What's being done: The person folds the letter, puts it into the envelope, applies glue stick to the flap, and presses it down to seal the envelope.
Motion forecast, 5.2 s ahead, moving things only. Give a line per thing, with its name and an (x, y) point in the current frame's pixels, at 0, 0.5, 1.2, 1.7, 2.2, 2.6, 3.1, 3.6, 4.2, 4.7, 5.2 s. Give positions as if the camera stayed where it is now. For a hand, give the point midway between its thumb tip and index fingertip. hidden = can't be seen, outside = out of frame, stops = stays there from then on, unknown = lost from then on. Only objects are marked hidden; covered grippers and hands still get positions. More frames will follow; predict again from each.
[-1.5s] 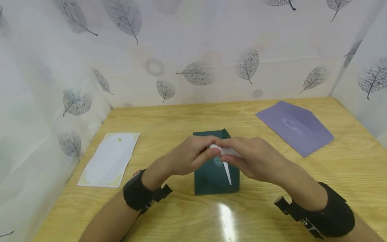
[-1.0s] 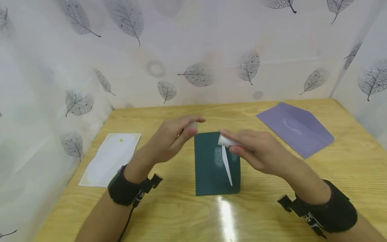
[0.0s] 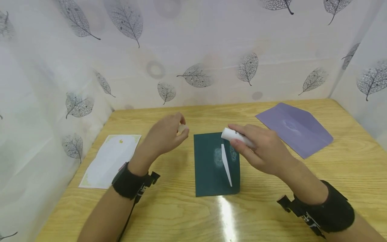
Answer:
white glue stick: (236, 137) (237, 136) (235, 134) (234, 138) (237, 145) (240, 137) (237, 140) (238, 138) (248, 126) (232, 130) (231, 150)
small translucent glue stick cap: (183, 128) (180, 135) hidden hidden (176, 145) stops
dark green envelope: (216, 164) (216, 164) (216, 164) (216, 164) (216, 164) (216, 164) (216, 164) (216, 164) (216, 164) (218, 163) (219, 179)
left hand: (186, 128) (182, 136) (181, 140) (212, 138) (224, 157) (228, 154) (221, 150) (222, 150) (210, 154) (208, 163) (212, 175)
right hand: (232, 135) (231, 134) (231, 133) (231, 137) (237, 140) (238, 135) (239, 139) (237, 136) (242, 117) (232, 127) (226, 150)

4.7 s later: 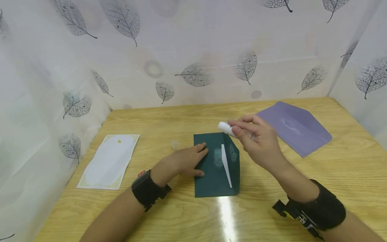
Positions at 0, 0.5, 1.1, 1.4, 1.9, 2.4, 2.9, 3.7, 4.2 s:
white glue stick: (230, 130) (230, 149) (229, 158) (229, 162) (229, 171) (227, 177) (228, 165) (230, 164) (230, 170)
dark green envelope: (216, 164) (218, 180) (220, 182) stops
left hand: (207, 162) (211, 175) (213, 178) (213, 178) unknown
right hand: (231, 127) (225, 149) (226, 160) (225, 166) (225, 177) (223, 183) (225, 168) (226, 169) (226, 174)

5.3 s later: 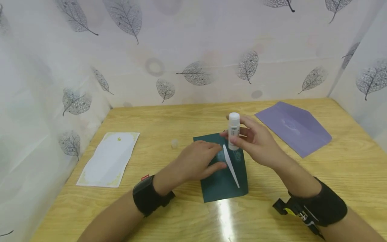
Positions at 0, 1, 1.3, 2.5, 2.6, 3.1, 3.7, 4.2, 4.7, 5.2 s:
white glue stick: (234, 131) (238, 140) (238, 135) (240, 139) (239, 137) (238, 140) (238, 136) (234, 135) stops
small translucent glue stick cap: (175, 144) (175, 144) (175, 144) (175, 144) (175, 144) (175, 144) hidden hidden hidden (184, 134)
left hand: (224, 158) (225, 163) (229, 157) (230, 162) (231, 159) (226, 162) (210, 137) (190, 136) (178, 142) (188, 133)
right hand: (227, 130) (232, 140) (232, 136) (234, 138) (234, 139) (232, 140) (232, 133) (229, 126) (229, 126) (228, 129)

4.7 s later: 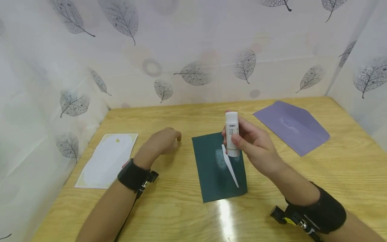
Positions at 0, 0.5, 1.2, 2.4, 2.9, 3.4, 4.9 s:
white glue stick: (232, 134) (231, 134) (226, 139) (229, 146) (230, 149) (218, 142) (173, 120)
small translucent glue stick cap: hidden (182, 134) (198, 127) (208, 141) (210, 144) (198, 136) (165, 116)
left hand: (177, 142) (187, 134) (201, 127) (215, 144) (217, 147) (205, 137) (169, 114)
right hand: (227, 125) (226, 129) (222, 137) (222, 148) (222, 150) (225, 137) (236, 151)

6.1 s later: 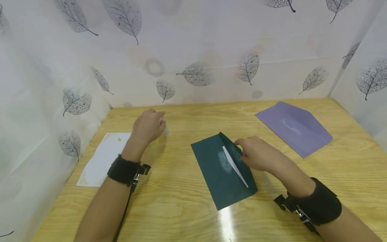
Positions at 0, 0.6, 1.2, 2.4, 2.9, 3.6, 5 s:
left hand: (163, 117) (173, 116) (204, 143) (206, 169) (214, 176) stops
right hand: (239, 150) (238, 150) (238, 150) (225, 167) (229, 170) (231, 173) (230, 169)

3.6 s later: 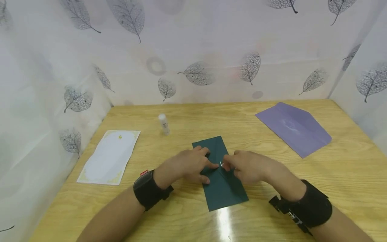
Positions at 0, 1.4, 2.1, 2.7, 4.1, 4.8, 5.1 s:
dark green envelope: (220, 172) (220, 172) (219, 171) (219, 172) (217, 158) (215, 149) (215, 151)
left hand: (214, 176) (214, 176) (214, 174) (214, 173) (221, 201) (216, 184) (213, 165)
right hand: (231, 171) (231, 168) (230, 171) (230, 180) (231, 170) (229, 166) (228, 168)

